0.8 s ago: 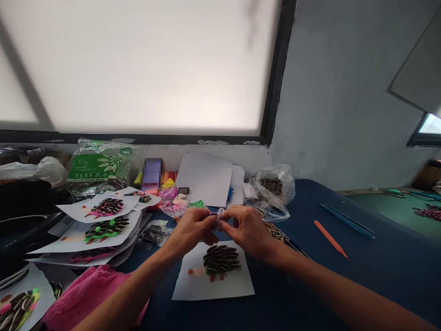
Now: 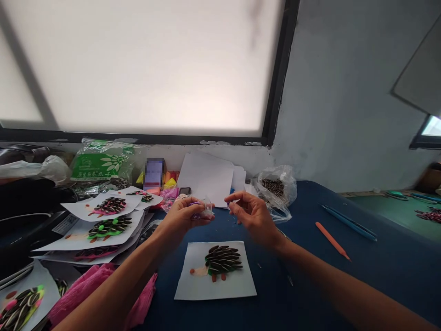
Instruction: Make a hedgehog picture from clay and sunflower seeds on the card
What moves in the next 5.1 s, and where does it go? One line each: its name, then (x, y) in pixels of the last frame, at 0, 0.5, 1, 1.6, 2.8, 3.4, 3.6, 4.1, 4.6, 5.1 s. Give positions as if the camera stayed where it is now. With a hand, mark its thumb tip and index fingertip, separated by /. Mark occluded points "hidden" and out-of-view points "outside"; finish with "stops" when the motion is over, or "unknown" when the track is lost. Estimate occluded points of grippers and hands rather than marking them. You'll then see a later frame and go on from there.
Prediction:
small clear plastic clay packet: (206, 211) (202, 229) (198, 227) (200, 234) (196, 231) stops
small pale bit of clay: (232, 205) (220, 209) (218, 207) (222, 213) hidden (226, 245) (226, 245) (225, 245) (224, 244) hidden
left hand: (211, 207)/(206, 204) (225, 207)/(221, 224) (221, 202)/(213, 217) (223, 207)/(219, 229) (217, 211)/(220, 216) stops
right hand: (229, 204)/(225, 203) (221, 212)/(219, 210) (219, 214)/(218, 207) (218, 218)/(218, 213) (232, 238)/(226, 245) (232, 245)/(226, 249) (232, 246)/(228, 249) (230, 244)/(223, 248) (228, 241)/(221, 247) (234, 246)/(227, 252)

